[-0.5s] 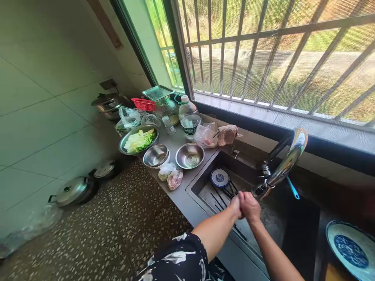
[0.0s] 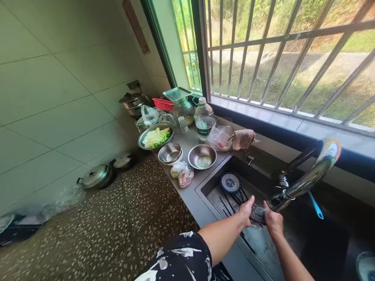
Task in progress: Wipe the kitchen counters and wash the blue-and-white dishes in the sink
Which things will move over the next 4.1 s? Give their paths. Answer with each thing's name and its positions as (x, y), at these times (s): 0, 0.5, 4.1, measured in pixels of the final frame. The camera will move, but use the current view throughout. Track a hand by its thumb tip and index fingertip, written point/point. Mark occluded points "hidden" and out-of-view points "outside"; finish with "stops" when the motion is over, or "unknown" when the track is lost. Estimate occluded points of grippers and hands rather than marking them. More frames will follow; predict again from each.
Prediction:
grey dishcloth: (258, 214) (257, 215) (261, 226)
left hand: (253, 198)/(257, 206) (258, 209)/(259, 214) (262, 223)/(260, 220)
right hand: (265, 207)/(265, 207) (263, 216)/(259, 210) (257, 227)/(256, 229)

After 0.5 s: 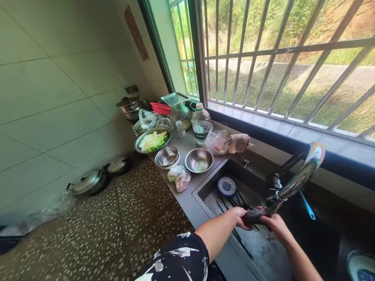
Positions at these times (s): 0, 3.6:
grey dishcloth: (253, 216) (257, 227)
left hand: (253, 211)/(255, 215) (257, 224)/(256, 222)
right hand: (258, 217)/(254, 211) (253, 228)/(252, 230)

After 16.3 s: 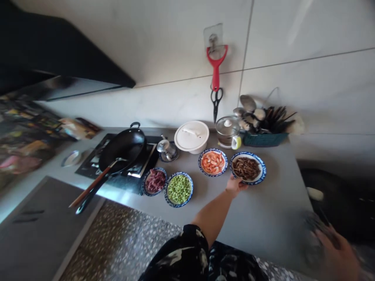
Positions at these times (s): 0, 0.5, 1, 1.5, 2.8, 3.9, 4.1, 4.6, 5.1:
grey dishcloth: hidden (251, 204) (196, 177) (190, 209) (206, 195) (151, 196) (148, 204) (234, 234) outside
blue-and-white bowl of green beans: (179, 189) (178, 189) (158, 211) (154, 209) (252, 209) stops
blue-and-white bowl of raw red meat: (155, 181) (155, 181) (155, 181) (155, 181) (155, 181) (101, 248) (107, 240) (166, 202) (208, 198)
left hand: (243, 178)/(240, 173) (173, 202)/(173, 201) (148, 222)/(152, 220) (142, 218)/(147, 215) (156, 197)/(156, 195) (86, 268)/(92, 257) (86, 268)/(92, 256) (153, 222)/(156, 211) (201, 213)/(201, 201)

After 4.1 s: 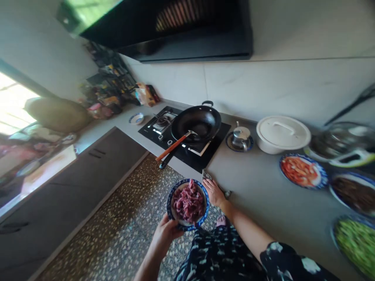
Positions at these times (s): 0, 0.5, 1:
grey dishcloth: (212, 184) (334, 264) outside
blue-and-white bowl of raw red meat: (188, 204) (246, 192) (293, 207)
left hand: (178, 222)/(177, 212) (239, 206)/(237, 196) (293, 221)/(282, 207)
right hand: (206, 193)/(202, 185) (308, 264)/(306, 250) outside

